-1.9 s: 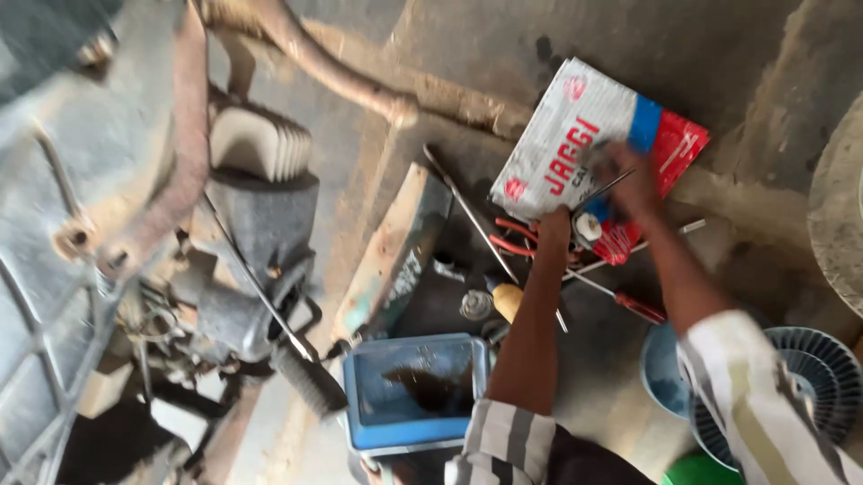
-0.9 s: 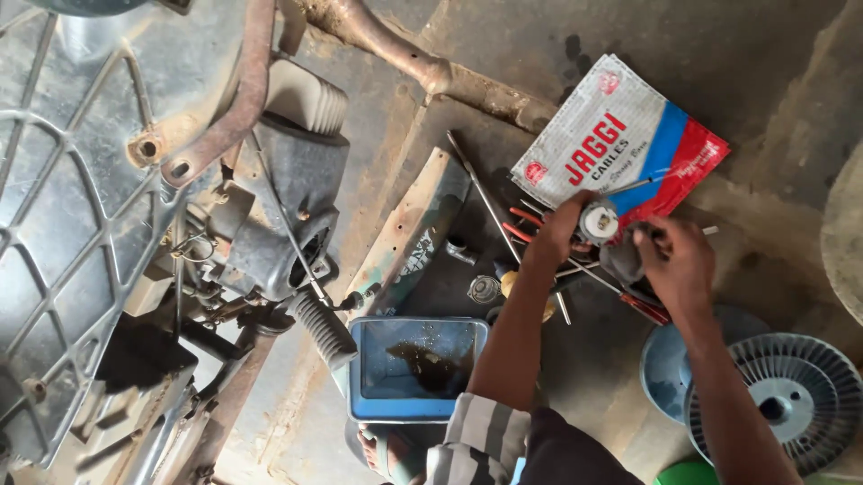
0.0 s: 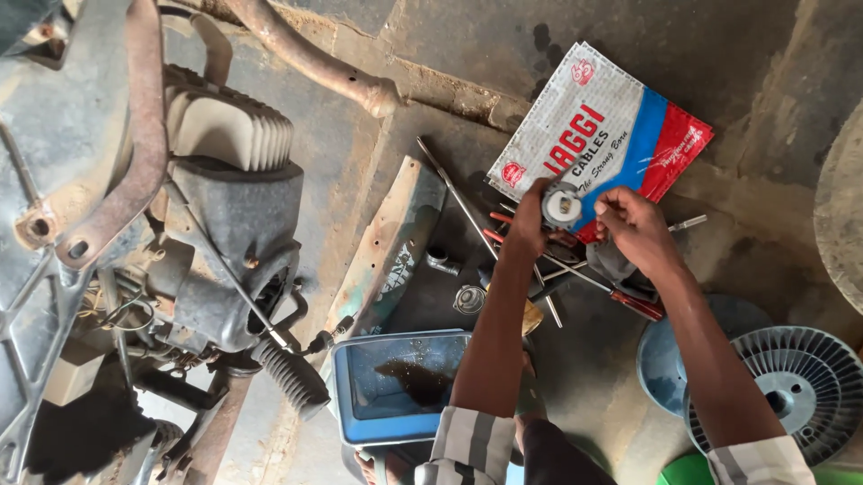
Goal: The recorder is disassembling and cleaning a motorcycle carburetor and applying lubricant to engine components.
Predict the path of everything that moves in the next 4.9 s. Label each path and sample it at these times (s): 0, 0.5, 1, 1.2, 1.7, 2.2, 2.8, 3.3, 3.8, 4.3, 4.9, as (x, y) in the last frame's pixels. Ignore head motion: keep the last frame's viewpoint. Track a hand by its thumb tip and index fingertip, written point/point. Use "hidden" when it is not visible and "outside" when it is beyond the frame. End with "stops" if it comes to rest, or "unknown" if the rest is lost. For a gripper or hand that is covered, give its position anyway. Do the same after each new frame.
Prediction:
metal carburetor body: (560, 207) (566, 200) (561, 201) (557, 198) (564, 198) (565, 199) (567, 188) (568, 189) (565, 190) (553, 193) (529, 194)
white carburetor float: (564, 206) (571, 199) (565, 199) (561, 196) (569, 196) (569, 196) (577, 185) (578, 184) (578, 187) (606, 155) (593, 144)
left hand: (549, 178)/(566, 191) (556, 170)/(571, 187) (548, 174)/(567, 183) (542, 174)/(567, 183) (550, 171)/(570, 185) (553, 167)/(570, 182) (547, 163)/(571, 172) (546, 164)/(569, 170) (541, 166)/(562, 178) (524, 169)/(545, 176) (501, 170)/(519, 173)
right hand: (596, 207)/(595, 209) (591, 197)/(591, 191) (594, 196)/(594, 191) (604, 183)/(603, 178) (617, 184)/(620, 177) (597, 184)/(579, 169) (563, 203)/(596, 183) (568, 194)/(597, 183) (571, 191)/(597, 186) (595, 161)/(623, 155) (603, 240)/(617, 223)

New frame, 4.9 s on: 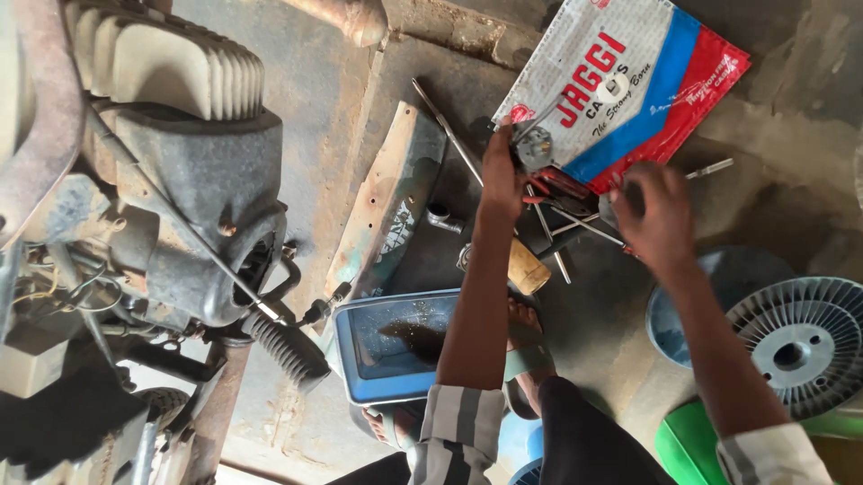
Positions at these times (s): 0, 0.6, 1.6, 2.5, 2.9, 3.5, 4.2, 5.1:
metal carburetor body: (534, 148) (465, 167) (487, 175) (504, 169) (506, 168) (505, 168) (502, 172) (479, 169)
red-handled flat screwdriver: (564, 183) (536, 179) (548, 262) (562, 259) (569, 257) (567, 250) (555, 249) (525, 245)
left hand: (504, 123)/(524, 125) (439, 139)/(456, 145) (474, 153)/(475, 167) (493, 147)/(494, 164) (494, 145)/(496, 157) (496, 142)/(495, 155) (490, 150)/(489, 161) (473, 147)/(467, 161)
right hand: (614, 197)/(629, 178) (558, 198)/(558, 185) (535, 264)/(529, 247) (545, 256)/(537, 244) (550, 251)/(543, 240) (547, 249)/(541, 234) (534, 247)/(536, 239) (506, 243)/(519, 235)

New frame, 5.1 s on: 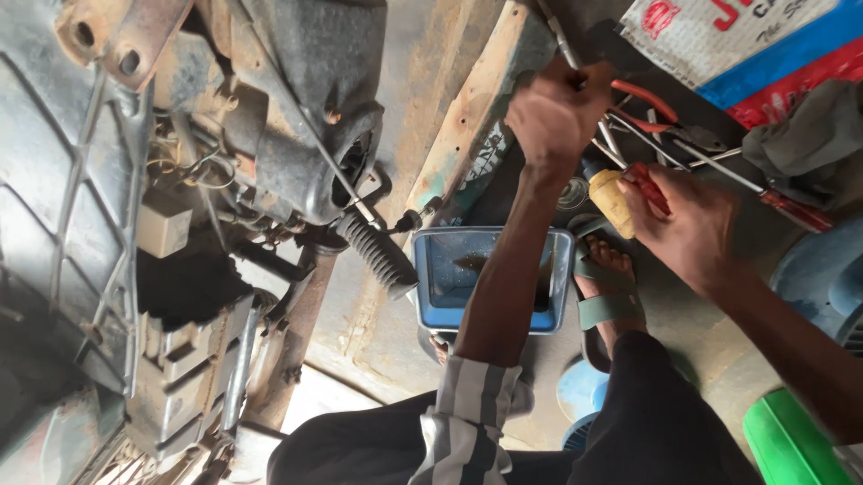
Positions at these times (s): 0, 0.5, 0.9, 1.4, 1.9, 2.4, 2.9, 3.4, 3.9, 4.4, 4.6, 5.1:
metal carburetor body: (603, 94) (588, 99) (595, 98) (603, 88) (593, 85) (581, 83) (582, 82) (579, 86) (596, 91) (588, 82) stops
red-handled flat screwdriver: (647, 189) (659, 195) (655, 211) (660, 210) (657, 207) (652, 203) (651, 203) (653, 203) (646, 179) (639, 195) (648, 181) (650, 180)
left hand: (601, 67)/(588, 85) (573, 72)/(562, 88) (578, 68)/(575, 94) (580, 65)/(585, 85) (565, 62)/(569, 95) (550, 61)/(564, 73) (552, 60)/(566, 81) (549, 63)/(564, 81) (572, 63)/(571, 85) (564, 59)/(565, 80) stops
right hand: (624, 184)/(641, 177) (628, 189)/(646, 183) (641, 186)/(627, 198) (651, 177)/(636, 190) (648, 172)/(632, 179) (643, 171)/(623, 181) (644, 170)/(624, 185) (638, 169)/(615, 183) (617, 183)/(631, 167) (642, 175)/(615, 183) (620, 185)/(634, 153) (622, 185)/(620, 160)

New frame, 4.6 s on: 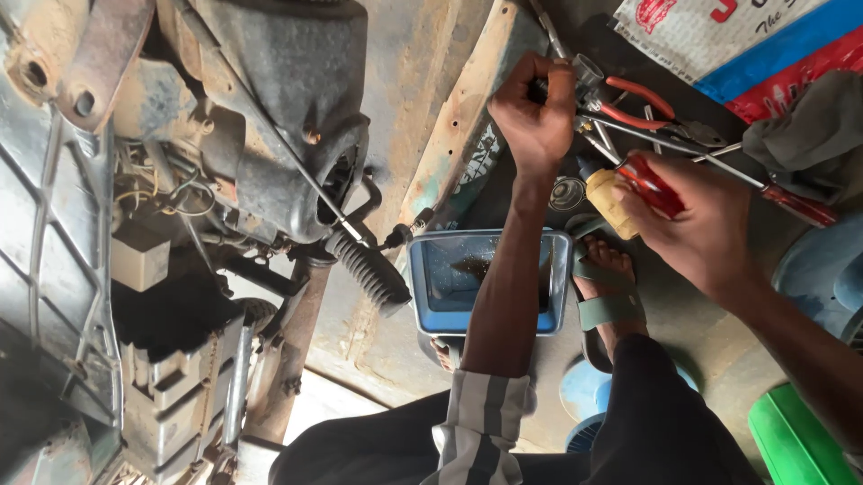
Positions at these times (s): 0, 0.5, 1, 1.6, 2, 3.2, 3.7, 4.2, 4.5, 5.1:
metal carburetor body: (585, 84) (584, 82) (585, 80) (580, 83) (581, 82) (645, 118) (650, 112) stops
red-handled flat screwdriver: (650, 185) (652, 184) (646, 205) (655, 182) (651, 180) (688, 186) (685, 193) (690, 189) (685, 192) (672, 195)
left hand: (561, 63)/(562, 80) (557, 61)/(562, 78) (558, 56)/(560, 78) (551, 62)/(558, 83) (554, 60)/(560, 80) (614, 71)/(617, 92) (618, 66)/(620, 81) (628, 67)/(622, 78) (624, 67)/(619, 80) (622, 67)/(616, 81)
right hand: (621, 190)/(635, 156) (623, 190)/(620, 163) (647, 179)/(619, 171) (633, 182)/(631, 151) (628, 185)/(646, 155) (661, 135)/(657, 129) (668, 133)/(671, 136) (663, 146)/(667, 131) (655, 145)/(655, 140) (658, 130)/(644, 142)

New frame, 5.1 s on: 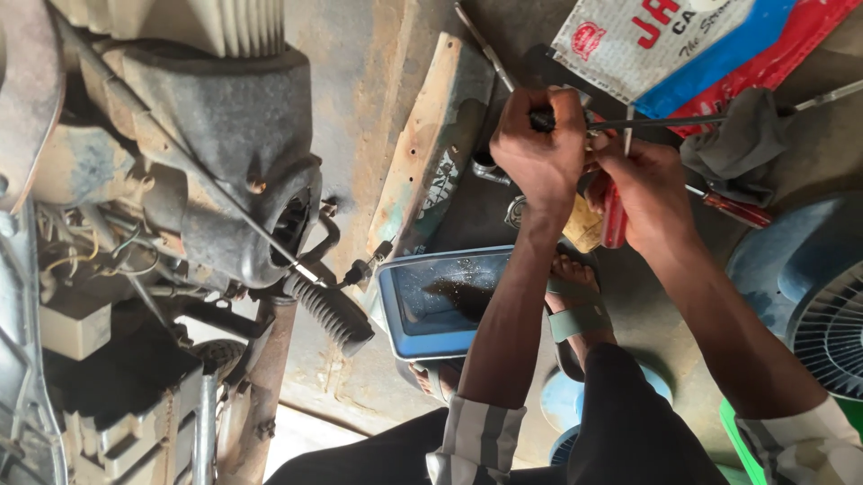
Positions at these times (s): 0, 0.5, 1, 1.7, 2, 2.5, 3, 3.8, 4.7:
metal carburetor body: (591, 129) (577, 130) (573, 127) (547, 116) (544, 118) (563, 122) (557, 120) (555, 121) (509, 161)
red-handled flat screwdriver: (618, 205) (617, 201) (617, 197) (631, 192) (687, 130) (644, 168) (623, 163) (617, 156) (704, 112)
left hand: (556, 89)/(552, 102) (542, 90)/(544, 106) (537, 93)/(542, 108) (516, 93)/(524, 104) (513, 94)/(526, 108) (524, 98)/(549, 114) (519, 102)/(542, 114) (518, 104)/(538, 122) (475, 144)/(496, 154)
right hand: (598, 145)/(587, 156) (590, 152)/(583, 155) (579, 151)/(578, 152) (607, 136)/(605, 134) (695, 59)/(692, 62) (592, 146)/(606, 135) (580, 144)/(592, 145) (579, 145)/(579, 142) (692, 46)/(708, 37)

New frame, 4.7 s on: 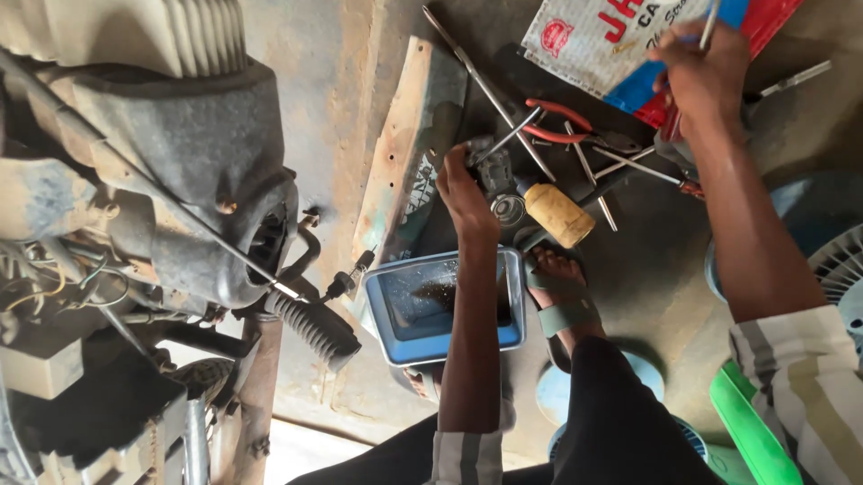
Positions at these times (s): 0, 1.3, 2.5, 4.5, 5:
metal carburetor body: (491, 164) (433, 300) (365, 434) (385, 403) (371, 423)
red-handled flat screwdriver: (677, 108) (684, 120) (657, 222) hidden hidden
yellow oil squeeze bottle: (557, 214) (557, 214) (530, 214) hidden hidden
left hand: (456, 149)/(477, 158) (407, 270)/(423, 264) (352, 355)/(366, 338) (388, 369)/(399, 361) (365, 380)/(385, 370)
right hand: (662, 44)/(676, 35) (679, 63)/(705, 54) (469, 244)/(477, 201) unknown

